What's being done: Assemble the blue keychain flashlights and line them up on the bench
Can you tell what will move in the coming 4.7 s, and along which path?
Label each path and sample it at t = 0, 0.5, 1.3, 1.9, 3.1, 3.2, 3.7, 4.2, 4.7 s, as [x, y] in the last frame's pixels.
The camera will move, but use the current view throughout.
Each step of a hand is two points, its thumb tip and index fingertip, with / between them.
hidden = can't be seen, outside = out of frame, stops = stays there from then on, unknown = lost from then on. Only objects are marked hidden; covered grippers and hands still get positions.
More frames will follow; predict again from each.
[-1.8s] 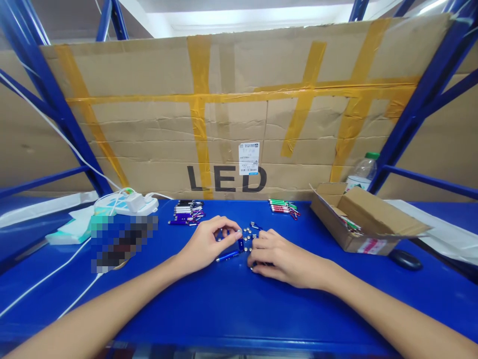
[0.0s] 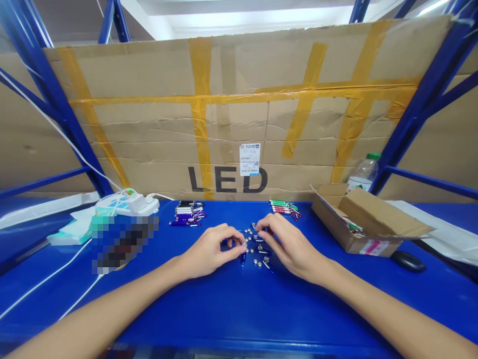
left hand: [246, 248]/[245, 247] [244, 249]/[244, 246] [243, 250]/[245, 245] [248, 253]/[251, 245] [248, 256]/[250, 251] [248, 255]/[251, 251] [251, 260]/[251, 255] [250, 260]/[250, 254] [251, 258]/[249, 259]
right hand: [261, 233]/[257, 235] [261, 233]/[257, 234] [262, 234]/[258, 235] [261, 237]/[254, 235] [258, 240]/[254, 241] [258, 240]/[256, 241] [256, 242]/[255, 244] [254, 248]/[252, 248] [253, 252]/[250, 252]

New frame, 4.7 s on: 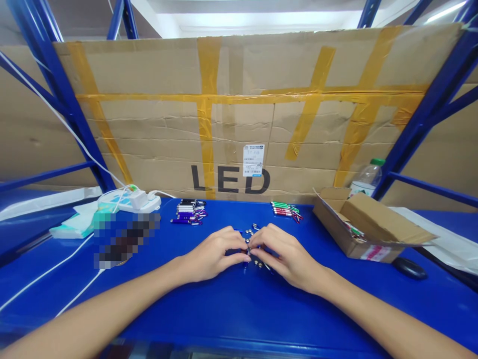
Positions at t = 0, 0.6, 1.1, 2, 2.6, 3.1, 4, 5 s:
left hand: [252, 258]/[250, 259] [252, 264]/[248, 258] [252, 266]/[248, 259] [251, 263]/[247, 257] [248, 250]/[250, 243] [248, 252]/[251, 246] [250, 255]/[248, 251] [250, 256]/[247, 251]
right hand: [254, 252]/[251, 252] [253, 255]/[250, 258] [251, 254]/[256, 259] [252, 252]/[253, 254] [261, 241]/[266, 247] [260, 247]/[266, 254] [253, 261]/[255, 265] [251, 260]/[252, 264]

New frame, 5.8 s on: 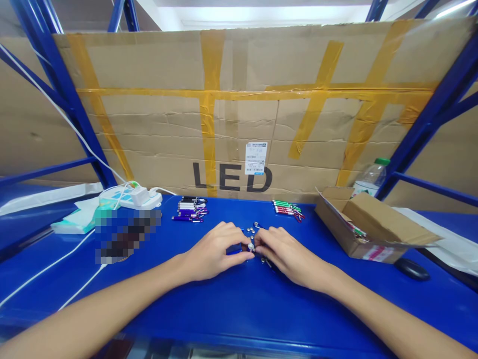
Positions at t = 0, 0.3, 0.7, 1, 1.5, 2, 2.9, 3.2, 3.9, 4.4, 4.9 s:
blue flashlight body: [245, 247] [245, 249] [246, 250] [246, 250] [244, 251] [243, 251] [243, 251] [243, 251] [238, 234] [240, 236] [241, 237]
silver button battery: hidden hidden hidden [257, 245] [251, 251] [251, 252] [249, 253] [250, 253] hidden hidden hidden
left hand: [253, 257]/[250, 251] [254, 260]/[250, 254] [253, 260]/[250, 255] [255, 262]/[251, 256] [253, 262]/[249, 258] [255, 261]/[250, 258] [253, 262]/[249, 259] [253, 262]/[248, 258] [247, 241]/[249, 234] [249, 243]/[250, 237] [249, 244]/[251, 238]
right hand: [258, 248]/[259, 253] [261, 240]/[255, 242] [260, 246]/[253, 244] [261, 246]/[256, 250] [257, 253]/[249, 254] [256, 254]/[251, 253] [251, 253]/[255, 254] [252, 253]/[255, 255] [258, 260]/[261, 259] [259, 260]/[257, 264] [257, 262]/[260, 267]

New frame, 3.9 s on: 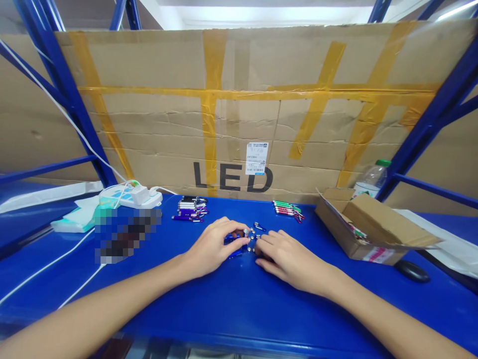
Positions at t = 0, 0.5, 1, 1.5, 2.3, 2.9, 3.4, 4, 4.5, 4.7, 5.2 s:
blue flashlight body: [238, 234] [240, 237] [241, 237] [244, 243] [243, 249] stops
left hand: [248, 241]/[249, 234] [249, 243]/[251, 238] [250, 245]/[252, 238] [254, 251]/[253, 244] [257, 262]/[252, 257] stops
right hand: [258, 260]/[261, 260] [259, 260]/[258, 264] [257, 262]/[260, 268] [261, 245]/[261, 248] [257, 254]/[255, 258] stops

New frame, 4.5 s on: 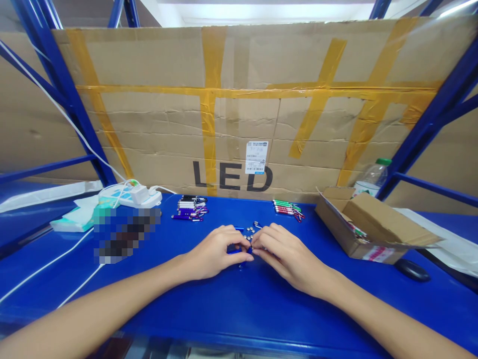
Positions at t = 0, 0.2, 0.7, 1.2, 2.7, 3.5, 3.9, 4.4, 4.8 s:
blue flashlight body: [243, 248] [243, 248] [243, 248] [243, 249] [244, 248] [244, 248] [244, 248] [235, 234] [235, 234]
right hand: [257, 250]/[253, 254] [257, 250]/[253, 255] [256, 250]/[253, 254] [257, 250]/[253, 254] [258, 251]/[257, 258] [257, 252]/[259, 258] [257, 250]/[258, 256] [252, 270]/[256, 264] [254, 262]/[259, 266]

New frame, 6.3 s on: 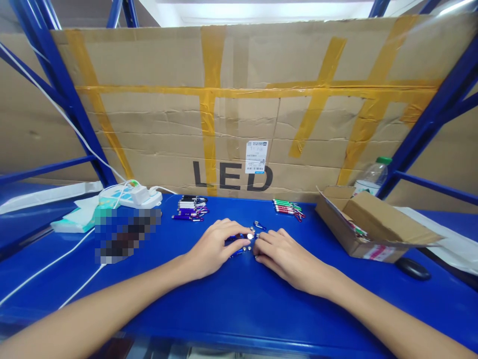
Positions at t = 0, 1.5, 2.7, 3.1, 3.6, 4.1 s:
blue flashlight body: [242, 236] [234, 232] [245, 243] [246, 247] [247, 245] [244, 239]
flashlight end cap with keychain: hidden [262, 236] [255, 243] [255, 247] [255, 245] [254, 239]
left hand: [250, 241]/[253, 236] [245, 232]/[248, 228] [253, 246]/[257, 247] [251, 251]/[248, 247] [248, 244]/[243, 248] [249, 242]/[250, 237]
right hand: [259, 255]/[258, 261] [267, 233]/[265, 238] [263, 245]/[254, 247] [253, 245]/[260, 244] [252, 245]/[259, 242] [256, 240]/[257, 249]

